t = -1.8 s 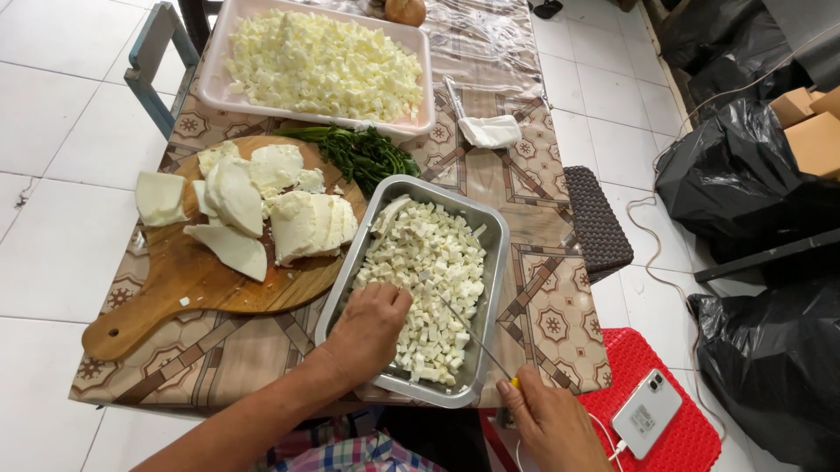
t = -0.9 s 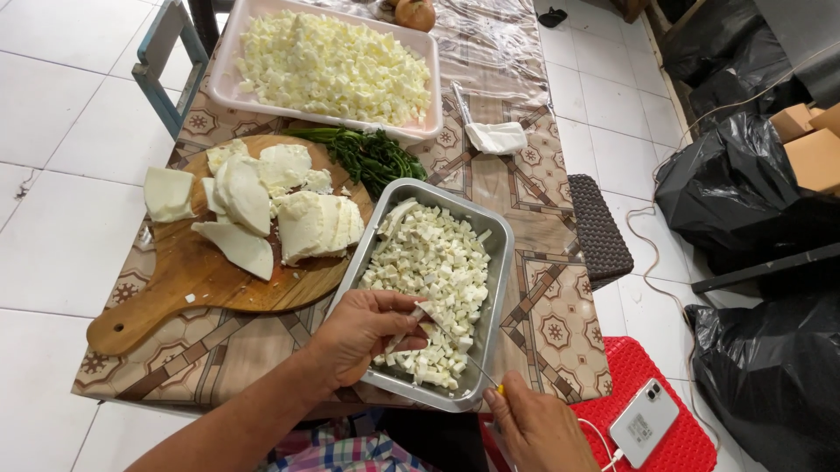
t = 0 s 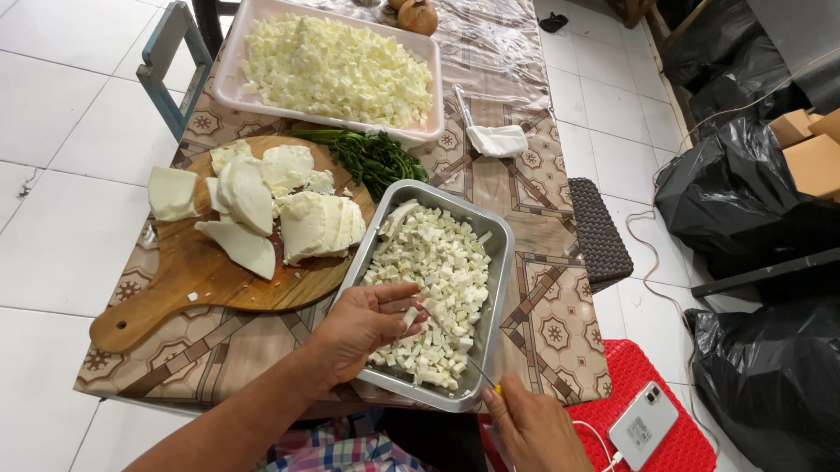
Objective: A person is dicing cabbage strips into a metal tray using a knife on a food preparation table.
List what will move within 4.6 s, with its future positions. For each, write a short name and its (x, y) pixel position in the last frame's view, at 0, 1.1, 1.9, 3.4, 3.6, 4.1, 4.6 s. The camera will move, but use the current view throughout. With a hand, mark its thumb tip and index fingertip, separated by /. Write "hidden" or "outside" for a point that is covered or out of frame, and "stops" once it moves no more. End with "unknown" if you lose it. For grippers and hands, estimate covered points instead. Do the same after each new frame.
yellow-handled knife: (472, 362) (479, 354) (511, 373) (493, 322) (473, 342) (496, 364) (492, 355)
left hand: (414, 333)/(420, 289) (390, 310)/(408, 276) (407, 359)/(450, 367) (411, 336)/(432, 316) (419, 379)/(442, 357) (415, 265)/(425, 262) (402, 223)/(415, 235)
right hand: (484, 392)/(504, 414) (493, 392)/(512, 413) (512, 393)/(537, 417) (504, 356)/(520, 377) (482, 370)/(503, 395) (501, 386)/(529, 401) (491, 381)/(514, 396)

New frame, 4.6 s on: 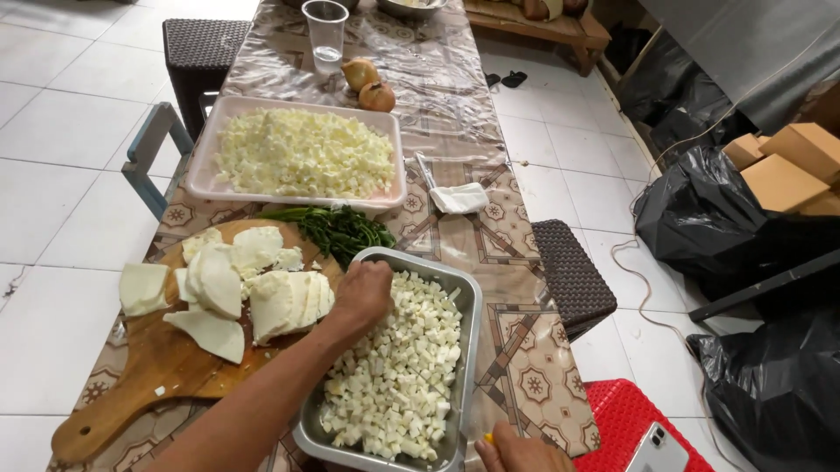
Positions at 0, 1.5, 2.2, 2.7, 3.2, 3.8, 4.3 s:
yellow-handled knife: (472, 413) (460, 410) (453, 414) (451, 407) (445, 409) (450, 410) (443, 418)
left hand: (372, 287)/(385, 297) (395, 376)/(401, 361) (390, 391)/(393, 361) (391, 394)/(392, 351) (389, 392)/(392, 344) (391, 396)/(393, 342) (382, 406)/(392, 333)
right hand: (474, 443)/(500, 456) (478, 444)/(505, 462) (468, 448)/(494, 467) (463, 440)/(489, 463) (461, 444)/(490, 460) (464, 443)/(493, 467) (456, 452)/outside

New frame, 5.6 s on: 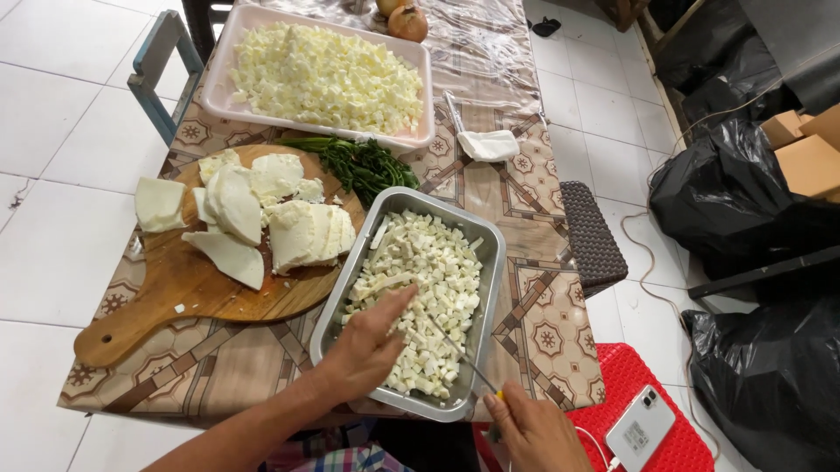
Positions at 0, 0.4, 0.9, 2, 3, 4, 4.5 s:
straight white cabbage strip: (378, 235) (375, 238) (371, 243) (410, 313) (407, 314) (407, 321) (408, 322)
left hand: (399, 336)/(414, 282) (365, 247)/(380, 252) (371, 248)/(380, 233) (414, 316)/(422, 294) (414, 327)/(404, 280) (411, 340)/(407, 285) (413, 340)/(410, 286)

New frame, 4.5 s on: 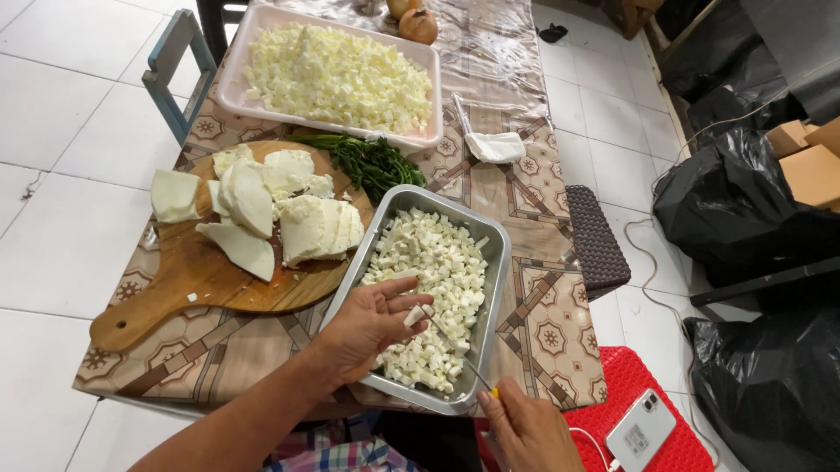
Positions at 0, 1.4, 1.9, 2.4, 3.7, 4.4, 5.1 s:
yellow-handled knife: (469, 363) (486, 353) (475, 354) (472, 359) (468, 361) (476, 352) (468, 361)
long pale cabbage strip: (402, 274) hidden (410, 319) (416, 322) (417, 312) (421, 299) (416, 305)
left hand: (418, 334)/(416, 282) (387, 278)/(401, 282) (423, 309)/(437, 306) (424, 336)/(435, 321) (417, 330)/(419, 275) (424, 317)/(412, 254) (408, 322)/(413, 250)
right hand: (479, 394)/(504, 420) (499, 388)/(517, 417) (489, 386)/(516, 415) (484, 390)/(511, 416) (478, 392)/(504, 417) (485, 386)/(506, 416) (479, 396)/(504, 422)

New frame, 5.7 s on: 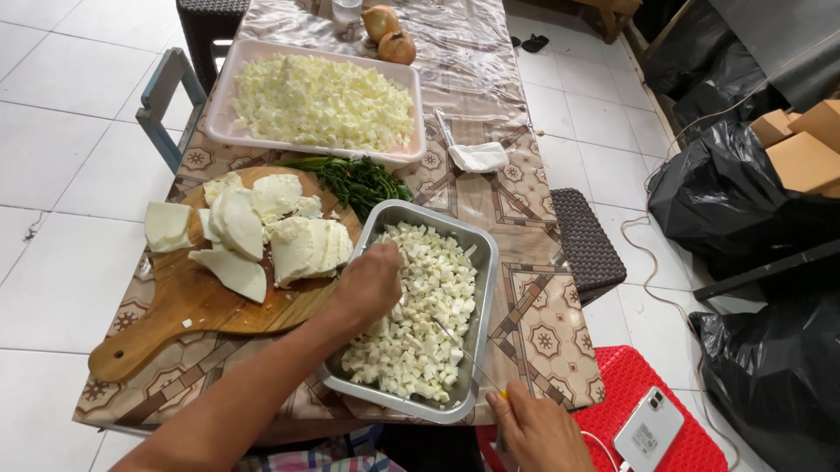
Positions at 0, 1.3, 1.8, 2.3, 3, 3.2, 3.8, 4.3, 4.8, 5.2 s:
yellow-handled knife: (475, 364) (468, 356) (463, 363) (460, 366) (475, 381) (477, 384) (468, 380) (475, 383) (457, 345) (456, 363)
left hand: (380, 273)/(393, 280) (417, 322)/(421, 305) (415, 328)/(423, 296) (412, 331)/(410, 284) (450, 251)/(457, 269) (451, 268)/(464, 272) (461, 269)/(472, 275) (464, 263)/(476, 269) (372, 304)/(374, 307) (366, 308)/(373, 301)
right hand: (488, 398)/(512, 421) (480, 384)/(501, 403) (471, 390)/(491, 410) (468, 394)/(493, 414) (480, 403)/(507, 417) (481, 403)/(510, 418) (480, 403)/(508, 416) (485, 405)/(509, 419) (471, 363)/(483, 388) (468, 375)/(491, 396)

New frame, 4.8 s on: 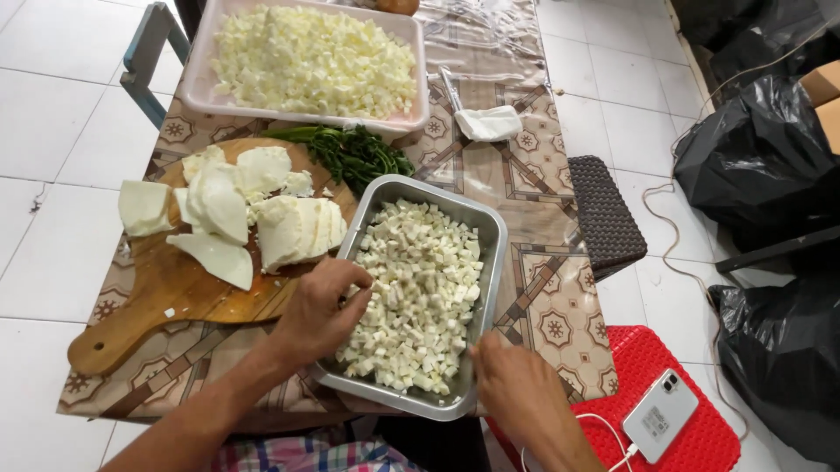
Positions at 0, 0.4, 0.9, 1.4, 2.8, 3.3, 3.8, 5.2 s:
yellow-handled knife: (457, 334) (454, 355) (435, 342) (434, 285) (435, 276) (440, 305) (455, 284) (484, 324)
left hand: (364, 290)/(366, 294) (356, 297)/(364, 290) (333, 300)/(342, 291) (338, 316)/(346, 308) (400, 319)/(407, 324) (385, 339)/(388, 342) (380, 307)/(382, 318) (388, 278)/(414, 254)
right hand: (471, 353)/(483, 380) (467, 369)/(491, 390) (441, 362)/(460, 379) (464, 311)/(465, 319) (449, 299)/(465, 312) (453, 325)/(472, 342) (470, 303)/(486, 320) (499, 342)/(530, 370)

